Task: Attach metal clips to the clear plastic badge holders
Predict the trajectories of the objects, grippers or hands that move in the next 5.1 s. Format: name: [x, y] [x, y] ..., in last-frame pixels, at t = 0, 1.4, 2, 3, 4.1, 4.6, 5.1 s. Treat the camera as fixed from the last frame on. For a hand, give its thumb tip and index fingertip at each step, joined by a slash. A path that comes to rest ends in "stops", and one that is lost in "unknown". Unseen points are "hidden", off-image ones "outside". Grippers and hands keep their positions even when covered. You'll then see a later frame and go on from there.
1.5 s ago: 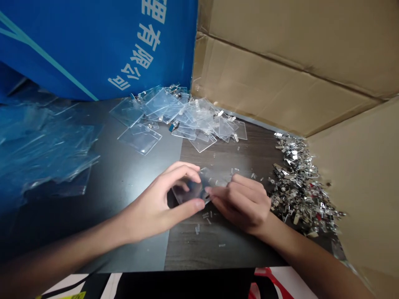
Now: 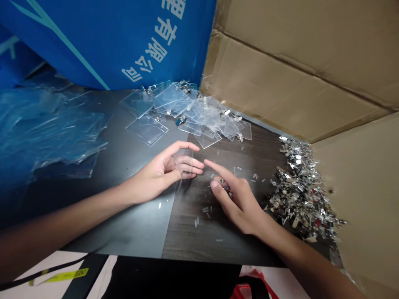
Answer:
clear plastic badge holder: [185, 164] [195, 186] [195, 187] [193, 182] [192, 182] [195, 178] [153, 98]
silver metal clip: [224, 186] [209, 187] [205, 189] [210, 191] [213, 190] [219, 172] hidden
left hand: [195, 173]/[198, 151] [199, 178]/[186, 167] [199, 181]/[189, 164] [202, 187]/[196, 160] [201, 186]/[196, 159] [191, 164]/[181, 172] [144, 96]/[139, 91]
right hand: [210, 183]/[202, 162] [205, 180]/[206, 188] [200, 191]/[204, 197] [201, 197]/[199, 195] [207, 194]/[207, 197] [213, 174]/[209, 174] [233, 160]/[229, 155]

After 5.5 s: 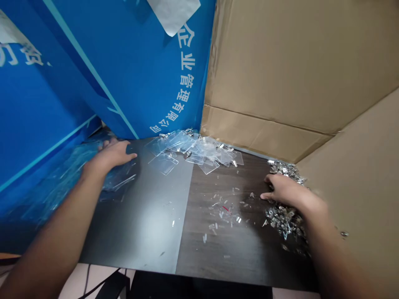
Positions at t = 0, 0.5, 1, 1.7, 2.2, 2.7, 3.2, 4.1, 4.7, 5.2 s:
clear plastic badge holder: hidden hidden [141, 144] [201, 185] [194, 192] [196, 193] [202, 194] [201, 192] [200, 189] [202, 189]
silver metal clip: hidden [267, 189] [262, 179] [216, 191] [215, 193] [216, 193] [217, 196] [215, 197] [214, 199] [218, 199]
left hand: [146, 152]/[132, 147] [133, 159]/[126, 156] [134, 149]/[136, 141] [201, 191]/[207, 182] [204, 190]/[207, 172] [204, 198]/[205, 185] [207, 197]/[199, 188] [208, 195]/[198, 179] [209, 201]/[197, 170] [210, 201]/[200, 173]
right hand: [264, 195]/[265, 188] [272, 192]/[267, 189] [261, 180]/[263, 185] [212, 187]/[215, 195] [208, 202]/[219, 196] [211, 198]/[212, 194] [211, 198]/[209, 202] [207, 203]/[209, 196] [205, 209]/[209, 197] [211, 201]/[213, 200]

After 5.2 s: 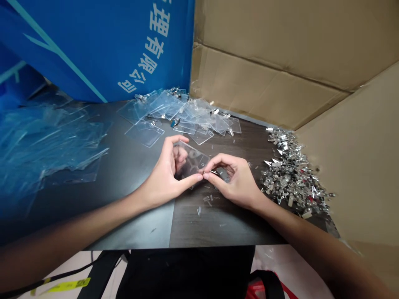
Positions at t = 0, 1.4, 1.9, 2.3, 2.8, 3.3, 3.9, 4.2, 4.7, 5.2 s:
clear plastic badge holder: hidden hidden hidden hidden hidden hidden [83, 158] [81, 158] [179, 165] [194, 172]
silver metal clip: hidden hidden hidden hidden hidden hidden [259, 149] [252, 149] [233, 163] [220, 174]
left hand: [202, 175]/[189, 144] [115, 122]/[107, 116] [108, 127]/[98, 122] unknown
right hand: [203, 175]/[205, 174] [254, 156]/[258, 151] [269, 158]/[262, 155] [271, 154]/[262, 150] [269, 148]/[259, 147] [265, 149]/[256, 148] [259, 149]/[250, 148] [250, 150]/[241, 149] [228, 143]/[216, 147] [200, 174]/[200, 181]

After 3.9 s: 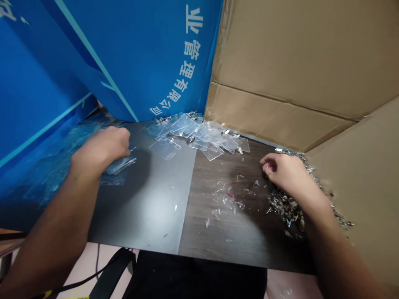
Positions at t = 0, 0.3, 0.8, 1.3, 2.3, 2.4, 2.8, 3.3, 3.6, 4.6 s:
clear plastic badge holder: [122, 164] [122, 165] [194, 176] [207, 184] [201, 180] [200, 180] [199, 177] [202, 177] [204, 179] [204, 184]
silver metal clip: [269, 168] [260, 167] [241, 179] [229, 187] [226, 180] [225, 179] [224, 176] [221, 180] [218, 182] [215, 189]
left hand: [127, 155]/[126, 154] [134, 151]/[128, 157] [195, 157]/[189, 164] [212, 181]/[209, 164] [203, 179]/[206, 154] [202, 178]/[207, 154] [210, 176]/[213, 157] [210, 178]/[210, 158] [213, 178]/[212, 164] [212, 183]/[207, 166]
right hand: [269, 167]/[260, 166] [259, 168]/[250, 166] [238, 161]/[226, 163] [211, 186]/[211, 192] [218, 175]/[211, 182] [219, 173]/[211, 179] [220, 172]/[218, 189] [217, 176]/[215, 193] [217, 184]/[220, 194] [210, 191]/[215, 203]

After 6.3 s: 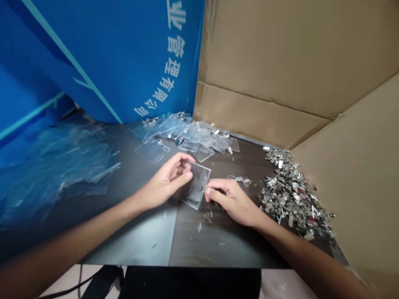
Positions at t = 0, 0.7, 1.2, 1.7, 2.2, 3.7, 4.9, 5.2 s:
clear plastic badge holder: [195, 184] [177, 121] [181, 116] stops
clear plastic badge holder: hidden hidden hidden hidden hidden [157, 161] [161, 197] [174, 209]
silver metal clip: [206, 190] [181, 118] [183, 113] [182, 116] stops
silver metal clip: [242, 180] [242, 180] [242, 180] [239, 180] [241, 187] [234, 174] [205, 183] [204, 186]
left hand: [196, 173]/[195, 166] [171, 110]/[170, 112] [177, 118]/[169, 110] [167, 121]/[164, 113] [116, 155]/[112, 145] [124, 163]/[126, 161] [188, 178]/[180, 190] [203, 193]/[198, 194]
right hand: [204, 190]/[210, 205] [221, 164]/[218, 155] [248, 162]/[245, 162] [240, 181]/[234, 179] [243, 186]/[241, 188] [229, 183]/[229, 180] [204, 188]/[204, 182] [204, 192]/[204, 187]

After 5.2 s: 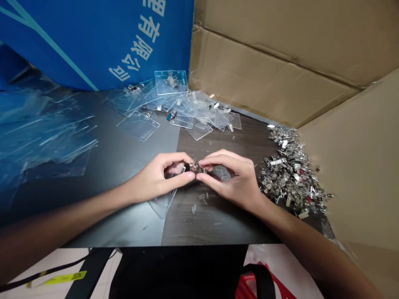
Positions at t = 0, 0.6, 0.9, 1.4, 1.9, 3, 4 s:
clear plastic badge holder: [163, 193] [177, 183] [185, 179] [184, 183] [190, 177] [190, 172] [190, 173]
silver metal clip: [197, 168] [207, 170] [209, 169] [216, 178] [223, 189] [220, 173] [206, 165]
left hand: [196, 175]/[192, 176] [197, 169]/[189, 175] [190, 167]/[192, 163] [193, 175]/[180, 171] [190, 181]/[192, 148] [204, 169]/[207, 179] [196, 173]/[185, 166]
right hand: [198, 175]/[198, 169] [210, 170]/[199, 174] [204, 165]/[206, 176] [192, 180]/[200, 186] [198, 185]/[203, 195] [205, 169]/[200, 165] [199, 167]/[204, 171]

